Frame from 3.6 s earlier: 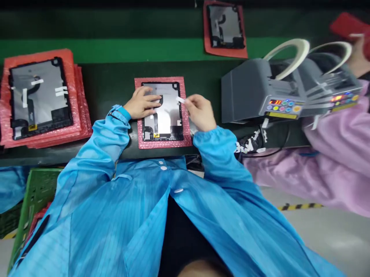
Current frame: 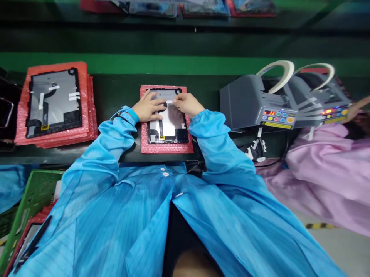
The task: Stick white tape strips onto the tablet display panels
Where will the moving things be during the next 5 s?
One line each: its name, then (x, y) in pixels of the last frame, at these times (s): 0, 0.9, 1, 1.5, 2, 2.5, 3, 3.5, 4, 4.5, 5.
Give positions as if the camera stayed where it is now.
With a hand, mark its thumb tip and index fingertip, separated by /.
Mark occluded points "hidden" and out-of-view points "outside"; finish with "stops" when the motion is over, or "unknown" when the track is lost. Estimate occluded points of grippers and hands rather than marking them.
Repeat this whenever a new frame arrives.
white tape strip: (260, 132) (260, 132) (260, 132) (273, 135) (296, 133) (251, 107) (216, 101) (201, 101) (197, 104) (189, 111) (185, 111)
white tape strip: hidden hidden hidden hidden (319, 127) (220, 123) (195, 115) (187, 115) (185, 116) hidden hidden
left hand: (162, 119)/(166, 111) (162, 117)/(166, 107) (165, 113)/(168, 103) (180, 114)/(184, 105) (196, 114)/(187, 109) (217, 123)/(205, 120) (189, 114)/(183, 117) (180, 115)/(176, 118) (180, 117)/(176, 117) (181, 110)/(177, 111) (178, 110)/(174, 114)
right hand: (172, 101)/(174, 104) (204, 111)/(204, 118) (238, 124)/(230, 133) (276, 136)/(263, 142) (275, 131)/(275, 135) (214, 122)/(235, 117) (191, 115)/(205, 105) (185, 117)/(198, 107) (182, 117)/(192, 107) (186, 107)/(188, 114) (183, 112)/(186, 114)

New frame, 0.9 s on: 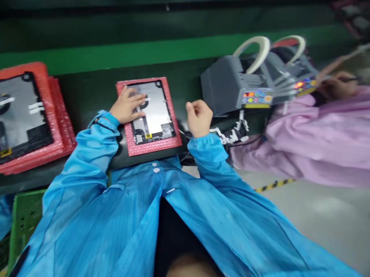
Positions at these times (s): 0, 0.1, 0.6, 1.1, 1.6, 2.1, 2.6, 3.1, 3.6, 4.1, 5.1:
white tape strip: (242, 115) (242, 115) (253, 117) (273, 113) (229, 98) (194, 93) (181, 93) (177, 97) (170, 106) (166, 106) (26, 103)
white tape strip: hidden hidden hidden (282, 114) (198, 115) (176, 110) (169, 110) (168, 111) hidden hidden (27, 107)
left hand: (146, 115)/(148, 103) (148, 110)/(150, 99) (163, 110)/(166, 99) (178, 107)/(170, 103) (200, 114)/(188, 112) (172, 107)/(166, 112) (164, 109)/(161, 113) (164, 112)/(160, 112) (164, 104)/(160, 106) (161, 105)/(158, 109) (126, 112)/(122, 115)
right hand: (186, 103)/(188, 110) (220, 111)/(214, 121) (255, 117)/(245, 124) (254, 112)/(255, 116) (197, 114)/(216, 106) (174, 109)/(187, 96) (169, 111)/(180, 98) (166, 111)/(175, 99) (167, 101)/(171, 107) (166, 106)/(169, 108) (171, 108)/(171, 109)

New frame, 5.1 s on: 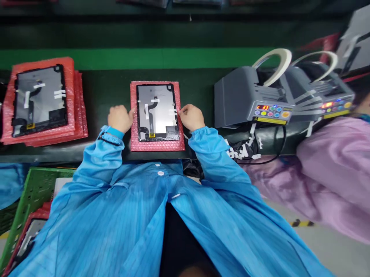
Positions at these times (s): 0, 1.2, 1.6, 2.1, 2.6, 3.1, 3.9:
tablet display panel on red bubble wrap: (157, 112) (41, 91) stops
white tape strip: (253, 127) (253, 127) (252, 125) (280, 133) (293, 128) (214, 102) (185, 102)
white tape strip: hidden hidden hidden hidden (256, 124) (189, 117) (173, 116)
left hand: (135, 109)/(132, 111) (60, 101)/(50, 90) (151, 103)/(150, 102) (159, 105)/(157, 107) (176, 113)/(176, 113) (192, 117)/(180, 119) (168, 115)/(164, 117)
right hand: (180, 111)/(180, 112) (169, 105)/(171, 111) (255, 127)/(249, 134) (281, 138)/(272, 140) (259, 126)/(279, 136) (190, 117)/(211, 111) (176, 116)/(187, 107)

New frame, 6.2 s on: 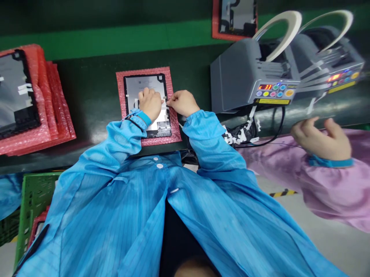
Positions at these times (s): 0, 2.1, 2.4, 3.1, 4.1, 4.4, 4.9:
tablet display panel on red bubble wrap: (237, 15) (157, 80) (149, 105) stops
white tape strip: (253, 112) (253, 112) (253, 112) (258, 109) (148, 87) stops
left hand: (162, 100)/(160, 102) (132, 80)/(135, 85) (129, 115)/(121, 93) (136, 93)/(131, 93) (150, 107)/(152, 94) (149, 105)/(151, 95) (150, 93)/(148, 80)
right hand: (165, 103)/(169, 105) (170, 86)/(178, 88) (166, 111)/(174, 116) (261, 109)/(254, 117) (151, 89)/(154, 93) (160, 87)/(169, 91) (255, 107)/(249, 116)

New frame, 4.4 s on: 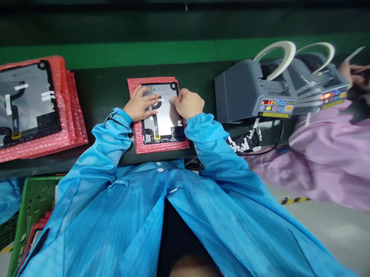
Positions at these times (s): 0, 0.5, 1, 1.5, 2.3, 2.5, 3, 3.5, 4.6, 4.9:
white tape strip: (256, 122) (261, 121) (289, 127) (289, 123) (205, 93) (200, 94) (193, 98) (189, 100) (178, 109) (177, 110)
white tape strip: hidden hidden (260, 119) (259, 119) (184, 110) (182, 111) (179, 114) (178, 114) hidden hidden
left hand: (159, 114)/(160, 104) (164, 103)/(160, 91) (178, 108)/(172, 101) (187, 111)/(180, 105) (181, 109)/(176, 113) (178, 109)/(174, 113) (175, 110)/(172, 115) (177, 113)/(170, 111) (174, 108)/(170, 112) (174, 108)/(171, 111)
right hand: (170, 97)/(178, 102) (259, 119)/(254, 127) (279, 129)/(269, 132) (264, 120)/(274, 127) (186, 109)/(196, 97) (181, 108)/(191, 98) (178, 110)/(187, 101) (176, 113)/(186, 103) (181, 110)/(183, 111) (179, 111)/(181, 113)

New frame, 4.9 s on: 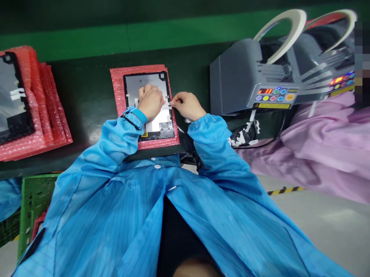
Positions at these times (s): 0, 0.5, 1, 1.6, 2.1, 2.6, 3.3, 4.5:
tablet display panel on red bubble wrap: hidden hidden hidden hidden hidden (142, 108) (142, 108) (0, 105)
tablet display panel on red bubble wrap: (149, 105) (149, 105) (149, 105) (148, 107) (139, 105) (7, 106) outside hidden
white tape strip: hidden hidden hidden hidden hidden (142, 96) (142, 96) outside
white tape strip: hidden hidden hidden hidden hidden hidden (160, 102) (26, 89)
white tape strip: hidden hidden hidden hidden hidden hidden (160, 106) (29, 94)
white tape strip: hidden hidden hidden (145, 92) (134, 83) outside hidden hidden
white tape strip: (167, 103) (167, 104) (167, 104) hidden hidden (26, 90) (14, 92) hidden
white tape strip: hidden hidden hidden hidden hidden (31, 95) (15, 96) hidden
left hand: (164, 101)/(161, 104) (163, 102)/(160, 102) (162, 104)/(160, 103) (120, 106)/(116, 109) (115, 104)/(119, 107) outside (123, 100)/(121, 96) outside
right hand: (169, 104)/(171, 106) (172, 103)/(173, 104) (175, 113)/(166, 104) (164, 101)/(167, 107) (151, 90)/(152, 88) outside/(14, 91) (236, 116)/(231, 125) (15, 81)/(13, 76)

